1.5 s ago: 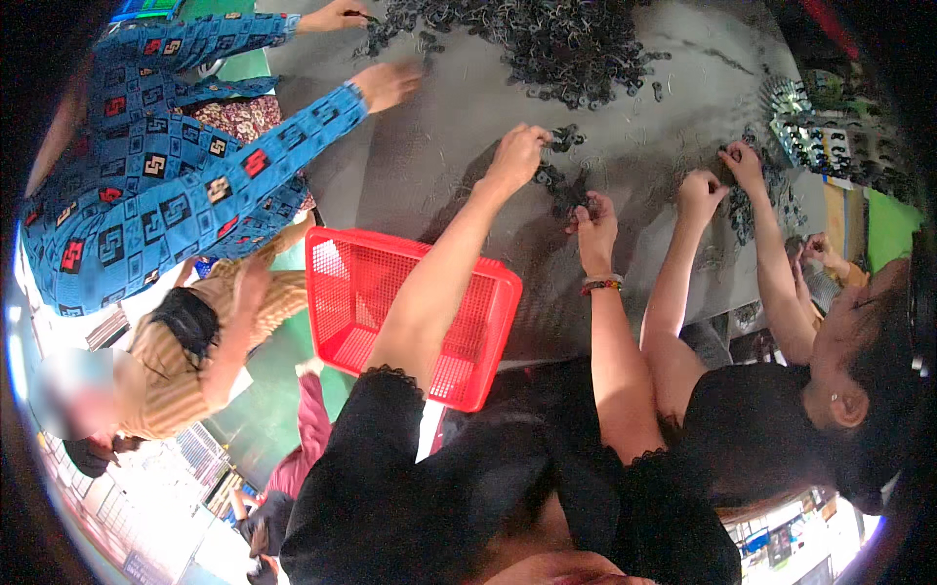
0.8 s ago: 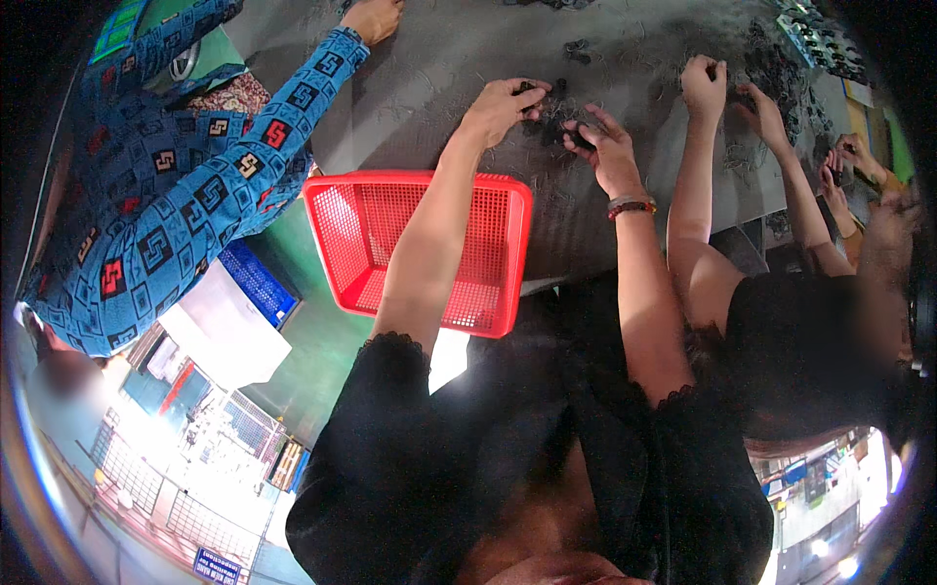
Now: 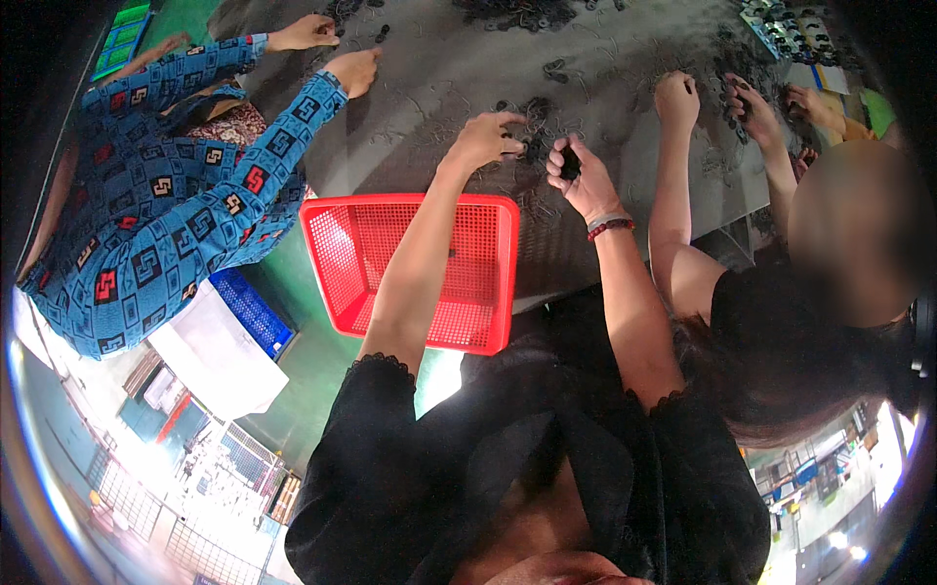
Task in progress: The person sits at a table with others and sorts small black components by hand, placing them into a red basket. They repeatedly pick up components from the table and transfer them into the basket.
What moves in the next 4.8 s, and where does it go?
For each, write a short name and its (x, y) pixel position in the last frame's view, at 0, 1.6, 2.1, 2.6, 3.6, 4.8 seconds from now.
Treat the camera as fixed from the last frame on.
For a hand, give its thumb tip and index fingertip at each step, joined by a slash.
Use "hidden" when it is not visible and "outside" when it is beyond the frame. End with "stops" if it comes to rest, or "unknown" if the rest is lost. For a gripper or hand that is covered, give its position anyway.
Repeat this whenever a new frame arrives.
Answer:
red plastic basket: (414, 271) (414, 271) (412, 265) (417, 281) (412, 291) (422, 269)
handful of small black components: (568, 162) hidden hidden (587, 287) hidden hidden
left hand: (523, 142)/(525, 123) (413, 270)/(419, 267) (435, 340)/(428, 322) (463, 356)/(458, 339) (430, 206)/(422, 203) (475, 110)/(428, 111)
right hand: (575, 137)/(564, 149) (553, 219)/(554, 225) (529, 207)/(530, 217) (580, 265)/(578, 274) (543, 267)/(544, 262) (572, 249)/(579, 232)

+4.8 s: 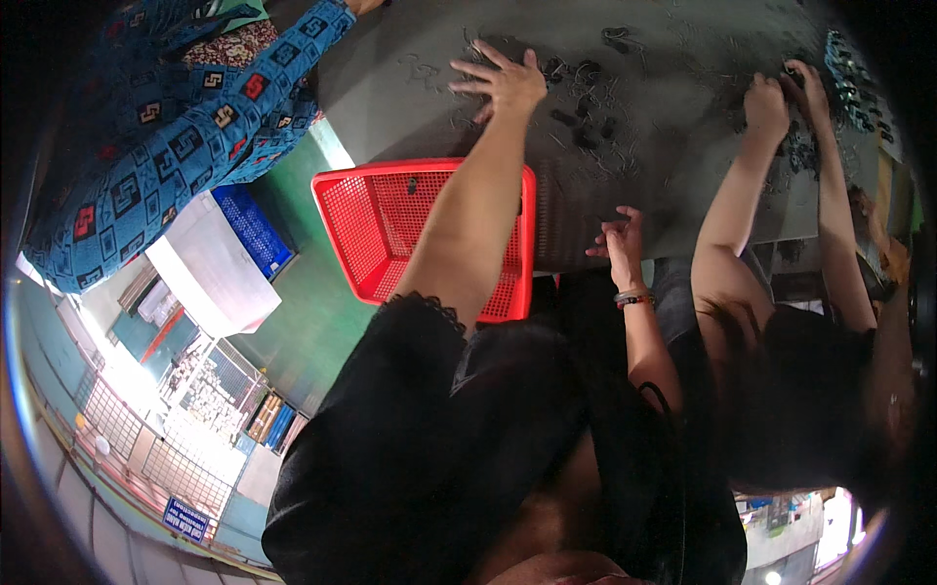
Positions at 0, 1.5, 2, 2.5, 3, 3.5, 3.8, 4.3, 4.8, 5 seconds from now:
handful of small black components: hidden hidden hidden hidden hidden (652, 80) (630, 85) hidden hidden hidden
left hand: (532, 56)/(478, 47) (631, 190)/(622, 170) (609, 137)/(603, 116) (614, 113)/(612, 113) (639, 104)/(650, 95) (669, 58)/(670, 81) (657, 64)/(660, 91) (643, 131)/(623, 116) (617, 130)/(610, 126) (608, 108)/(593, 99)
right hand: (605, 226)/(617, 210) (643, 193)/(664, 176) (632, 157)/(640, 156) (648, 168)/(650, 152) (662, 170)/(666, 163) (654, 136)/(655, 135) (637, 136)/(651, 130) (670, 154)/(677, 154) (638, 116)/(647, 115) (642, 119)/(653, 118)

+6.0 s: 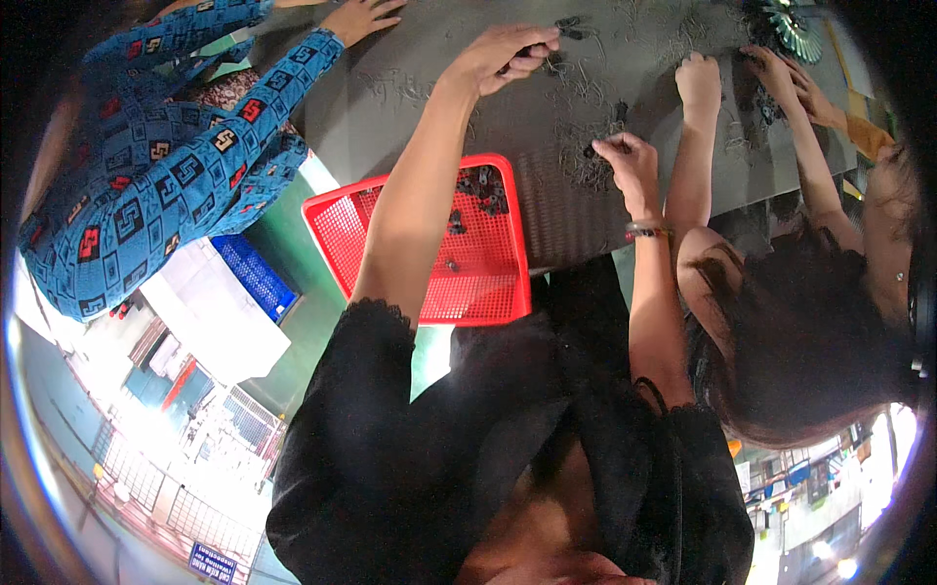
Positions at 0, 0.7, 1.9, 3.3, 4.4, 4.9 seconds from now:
handful of small black components: (524, 56) hidden (490, 125) hidden hidden hidden
handful of small black components: (596, 148) (614, 140) (566, 145) hidden hidden hidden
left hand: (544, 41)/(550, 57) (547, 80)/(534, 84) (472, 80)/(527, 92) (471, 165)/(485, 149) (438, 268)/(433, 251) (439, 252)/(436, 234)
right hand: (597, 145)/(604, 153) (630, 124)/(622, 125) (592, 122)/(566, 135) (624, 68)/(630, 61) (462, 114)/(437, 99) (521, 119)/(495, 93)

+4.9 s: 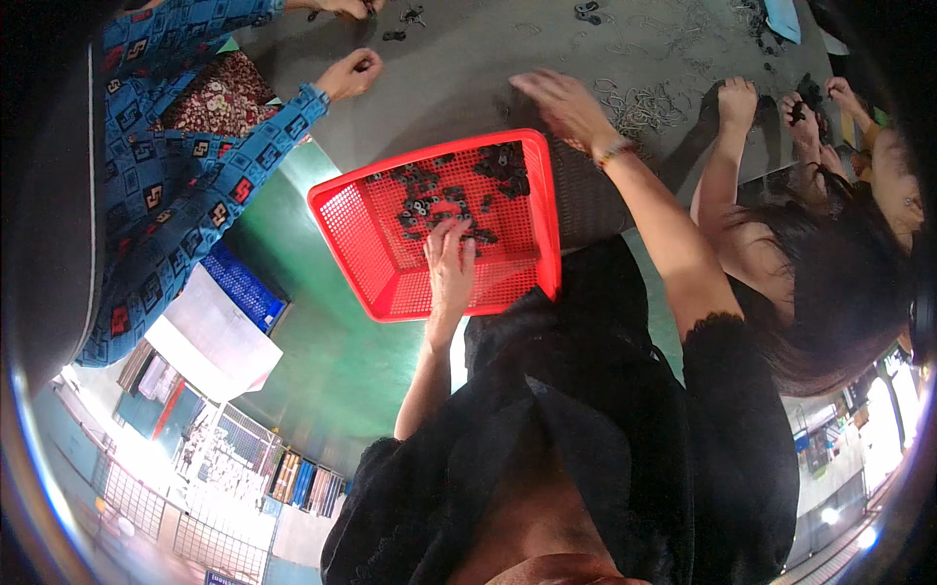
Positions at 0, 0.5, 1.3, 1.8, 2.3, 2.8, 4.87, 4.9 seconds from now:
left hand: (468, 245)/(464, 226) (487, 252)/(485, 233) (483, 262)/(489, 248) (489, 274)/(492, 263) (509, 266)/(513, 251) (520, 234)/(526, 222) (505, 23)/outside (502, 19)/outside
right hand: (545, 109)/(521, 82) (603, 169)/(581, 147) (638, 174)/(637, 165) (608, 119)/(605, 94) (493, 63)/(484, 32) (625, 68)/(651, 46) (608, 85)/(610, 71) (606, 87)/(608, 73)

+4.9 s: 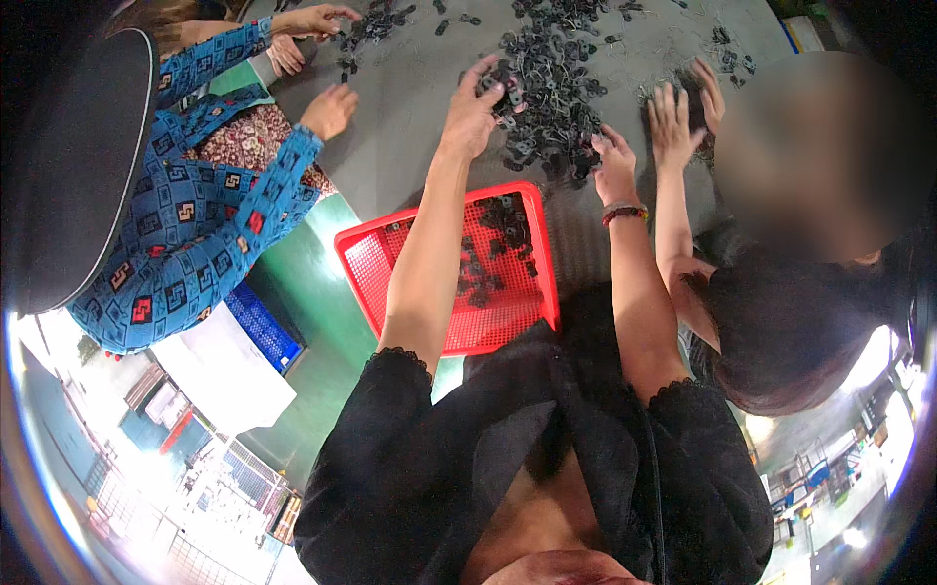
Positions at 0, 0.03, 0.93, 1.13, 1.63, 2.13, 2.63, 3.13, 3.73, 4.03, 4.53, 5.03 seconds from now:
handful of small black components: hidden hidden hidden hidden hidden hidden (520, 157) (528, 134) (537, 108) (542, 96) (520, 152) (496, 218)
handful of small black components: hidden hidden hidden hidden hidden hidden hidden (583, 187) (574, 160) (582, 169) (600, 188) (549, 234)
left hand: (502, 87)/(495, 62) (499, 84)/(494, 61) (489, 133)/(480, 110) (514, 140)/(514, 133) (527, 136)/(518, 133) (504, 142)/(500, 141) (543, 146)/(543, 144) (552, 152)/(543, 145) (527, 112)/(527, 109) (554, 79)/(555, 92) (575, 131)/(566, 126) (496, 211)/(494, 206)
right hand: (596, 138)/(598, 125) (595, 140)/(597, 127) (570, 158)/(565, 149) (572, 154)/(576, 134) (581, 180)/(579, 168) (585, 170)/(576, 167) (579, 191)/(575, 184) (572, 190)/(577, 183) (560, 159)/(568, 155) (548, 153)/(562, 150) (615, 177)/(595, 174) (588, 205)/(533, 207)

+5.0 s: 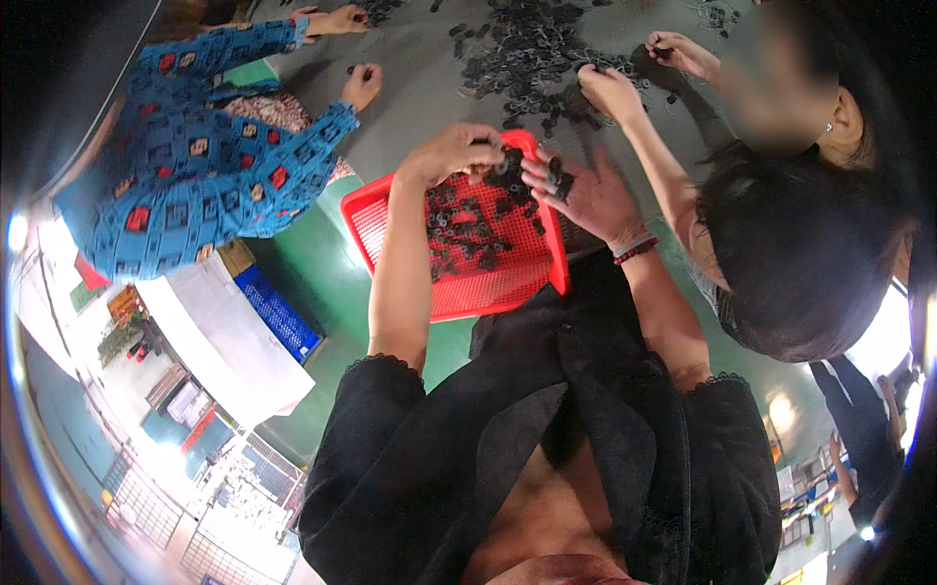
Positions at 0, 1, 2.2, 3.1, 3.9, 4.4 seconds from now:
handful of small black components: hidden hidden (531, 92) hidden (495, 84) (486, 84)
left hand: (501, 156)/(500, 154) (557, 146)/(553, 137) (544, 108)/(536, 92) (509, 94)/(499, 85) (504, 84)/(504, 87) (476, 65)/(487, 74)
right hand: (593, 147)/(539, 153) (569, 152)/(577, 133) (565, 115)/(564, 105) (569, 128)/(564, 122) (563, 117)/(559, 104) (561, 145)/(565, 133)

